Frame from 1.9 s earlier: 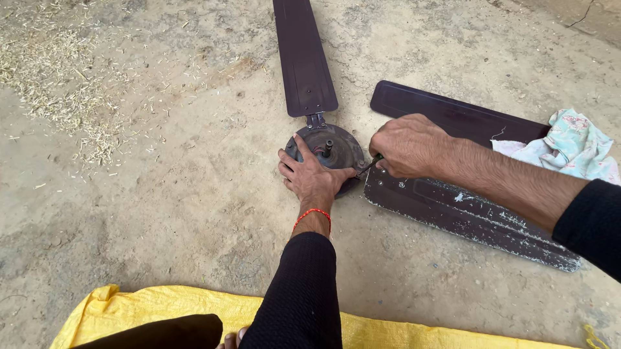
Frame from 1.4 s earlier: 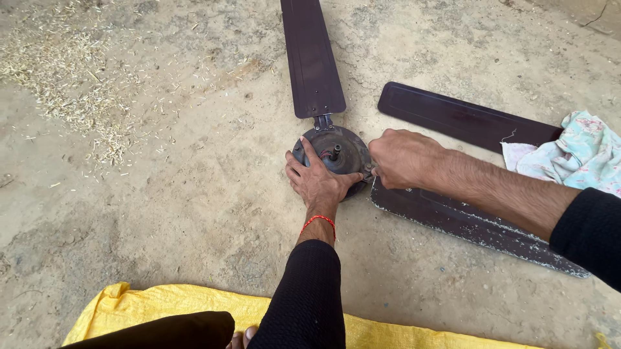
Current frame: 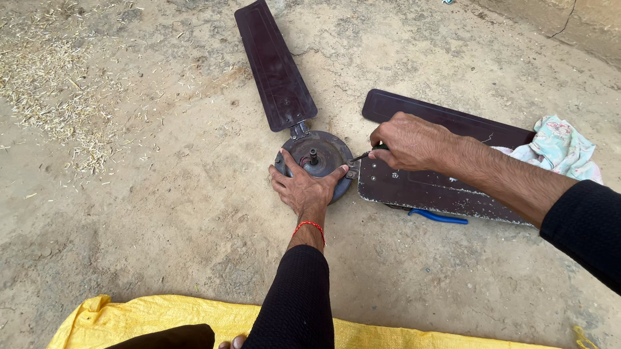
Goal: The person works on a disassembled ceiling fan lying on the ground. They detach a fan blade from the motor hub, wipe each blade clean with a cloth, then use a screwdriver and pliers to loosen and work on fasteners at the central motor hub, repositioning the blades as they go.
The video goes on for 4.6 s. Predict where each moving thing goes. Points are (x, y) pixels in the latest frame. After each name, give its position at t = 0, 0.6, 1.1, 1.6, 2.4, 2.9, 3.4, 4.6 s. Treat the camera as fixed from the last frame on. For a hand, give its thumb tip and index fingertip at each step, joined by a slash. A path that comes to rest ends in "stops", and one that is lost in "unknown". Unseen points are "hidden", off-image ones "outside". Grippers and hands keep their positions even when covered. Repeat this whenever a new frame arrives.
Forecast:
green-handled screwdriver: (373, 151) (355, 162) (358, 160) (390, 169) (371, 153) hidden hidden (504, 165)
left hand: (348, 171)/(282, 149) (350, 173)/(285, 149) (350, 174)/(285, 149) (348, 170)/(282, 151) (348, 171)/(284, 152) (349, 172)/(284, 153) (348, 173)/(284, 151) (334, 159)/(269, 161)
right hand: (372, 157)/(379, 147) (377, 166)/(376, 161) (365, 165)/(377, 156) (394, 182)/(404, 175) (391, 152)/(382, 152) (379, 161)/(383, 158) (366, 163)/(371, 150) (513, 175)/(522, 174)

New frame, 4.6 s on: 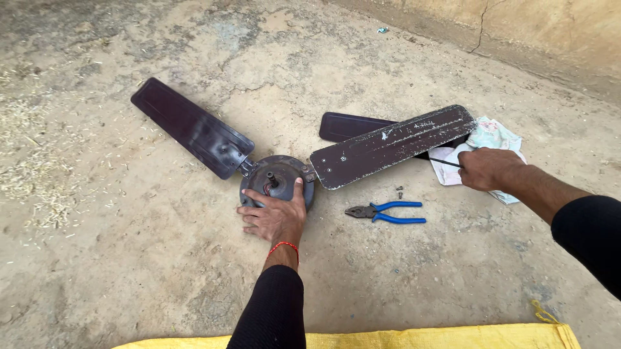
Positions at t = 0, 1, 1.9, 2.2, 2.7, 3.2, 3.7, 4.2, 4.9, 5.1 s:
green-handled screwdriver: (454, 165) (414, 165) (411, 169) (408, 170) (404, 176) (407, 184) (410, 193) stops
left hand: (301, 181)/(239, 191) (294, 215)/(287, 169) (306, 217)/(284, 185) (306, 218)/(275, 184) (287, 221)/(280, 195) (292, 213)/(280, 187) (295, 215)/(278, 186) (295, 217)/(270, 185) (307, 208)/(270, 188) (316, 203)/(270, 187)
right hand: (462, 173)/(470, 170) (421, 173)/(429, 172) (416, 176)/(426, 171) (414, 177)/(425, 173) (412, 184)/(419, 177) (414, 191)/(422, 186) (416, 198)/(424, 195) stops

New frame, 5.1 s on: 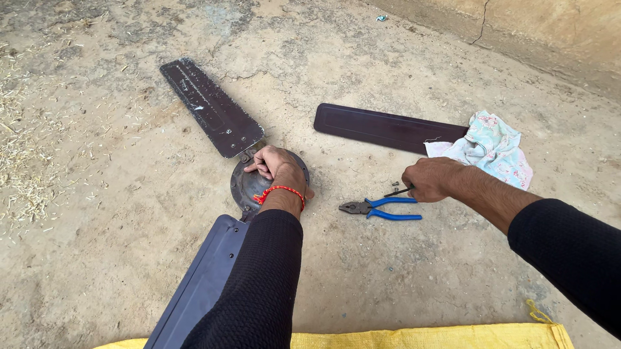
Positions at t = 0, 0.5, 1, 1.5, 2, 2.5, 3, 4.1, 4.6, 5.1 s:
ceiling fan motor hub with two blades: (271, 182) (270, 184) (282, 161) stops
green-handled screwdriver: (405, 190) (412, 198) (423, 204) stops
single dark brown fan blade: (403, 133) (403, 133) (403, 133) (403, 133) (414, 137) (407, 140) (443, 28) (381, 29) (391, 4) outside
pale floral cloth: (487, 148) (487, 148) (487, 148) (485, 145) (484, 148) (495, 122) outside outside outside outside
left hand: (310, 197)/(263, 181) (307, 205)/(265, 181) (366, 173)/(348, 155) (339, 123)/(332, 102) (345, 158)/(340, 125) (379, 93)/(358, 100) outside outside/(264, 20) outside/(273, 15) outside/(288, 13)
right hand: (413, 195)/(417, 192) (419, 203)/(417, 198) (428, 187)/(427, 186) (472, 204)/(467, 178) (476, 202)/(481, 171) (418, 131)/(414, 114) (440, 10)/outside (413, 87)/outside (424, 55)/outside (403, 62)/outside

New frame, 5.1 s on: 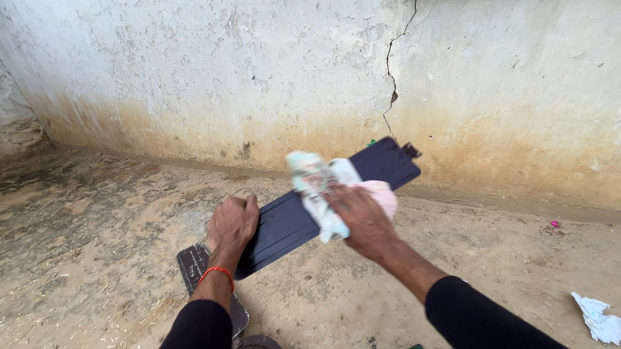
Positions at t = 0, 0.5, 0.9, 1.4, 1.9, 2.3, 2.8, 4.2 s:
single dark brown fan blade: (320, 204) (353, 216) (316, 201) (311, 205) (326, 222) (330, 228) (325, 227) (342, 218)
pale floral cloth: (336, 190) (366, 207) (351, 195) (345, 165) (325, 123) (318, 120) (342, 146) (356, 137)
left hand: (253, 194)/(248, 218) (285, 166)/(295, 192) (243, 128)/(301, 143) (313, 130)/(336, 137) (249, 111)/(306, 114) (260, 111)/(315, 120) (314, 114)/(311, 125) (303, 110)/(319, 126)
right hand: (340, 232)/(326, 193) (366, 229)/(355, 204) (333, 218)/(335, 197) (331, 169)/(332, 150) (304, 143)/(301, 120) (308, 141)/(300, 129) (329, 130)/(328, 124) (346, 123)/(350, 115)

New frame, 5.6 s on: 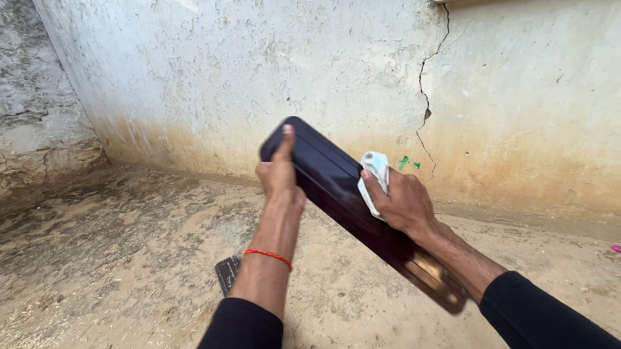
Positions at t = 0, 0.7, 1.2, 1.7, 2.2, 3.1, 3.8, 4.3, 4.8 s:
single dark brown fan blade: (361, 208) (393, 207) (347, 166) (337, 166) (301, 167) (304, 160) (353, 181) (325, 144) (342, 186)
pale floral cloth: (375, 180) (360, 162) (416, 175) (349, 159) (388, 175) (394, 174) (350, 166) (346, 164) (368, 174)
left hand: (289, 132)/(293, 143) (302, 137)/(308, 142) (250, 117)/(264, 116) (296, 142)/(331, 137) (245, 149)/(267, 148) (241, 153)/(262, 156) (291, 153)/(338, 143) (315, 150)/(347, 140) (306, 156)/(315, 165)
right hand: (369, 177)/(377, 190) (340, 177)/(357, 136) (412, 214)/(409, 168) (345, 190)/(335, 160) (387, 209)/(379, 160) (396, 206)/(386, 161) (345, 227)/(332, 179) (358, 198)/(344, 156) (356, 192)/(367, 166)

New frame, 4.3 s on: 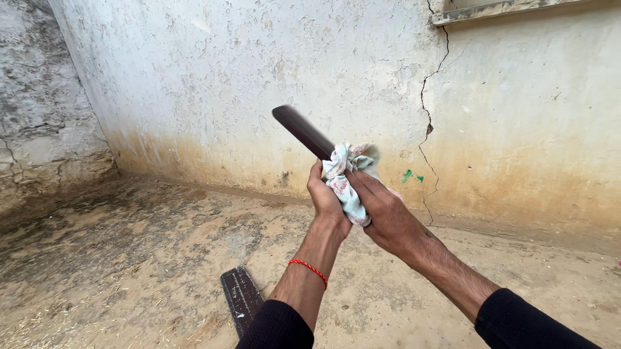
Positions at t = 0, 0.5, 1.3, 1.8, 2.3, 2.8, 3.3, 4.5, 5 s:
single dark brown fan blade: (330, 157) (346, 198) (363, 233) (373, 204) (398, 247) (395, 238) (361, 219) (348, 209) (316, 208)
pale floral cloth: (349, 176) (371, 187) (380, 180) (397, 166) (373, 167) (395, 154) (366, 158) (351, 175) (334, 200)
left hand: (320, 163)/(351, 154) (311, 169)/(320, 177) (341, 168)/(351, 202) (351, 164)/(370, 164) (341, 171)/(363, 167) (359, 161)/(374, 196) (321, 137)/(344, 168) (283, 135)/(307, 171) (232, 151)/(222, 159)
right hand: (362, 210)/(348, 169) (360, 204)/(370, 178) (379, 167)/(407, 144) (363, 199)/(368, 175) (353, 172)/(371, 150) (387, 143)/(395, 130) (350, 162)/(352, 146) (335, 166)/(349, 155) (318, 196)/(329, 184)

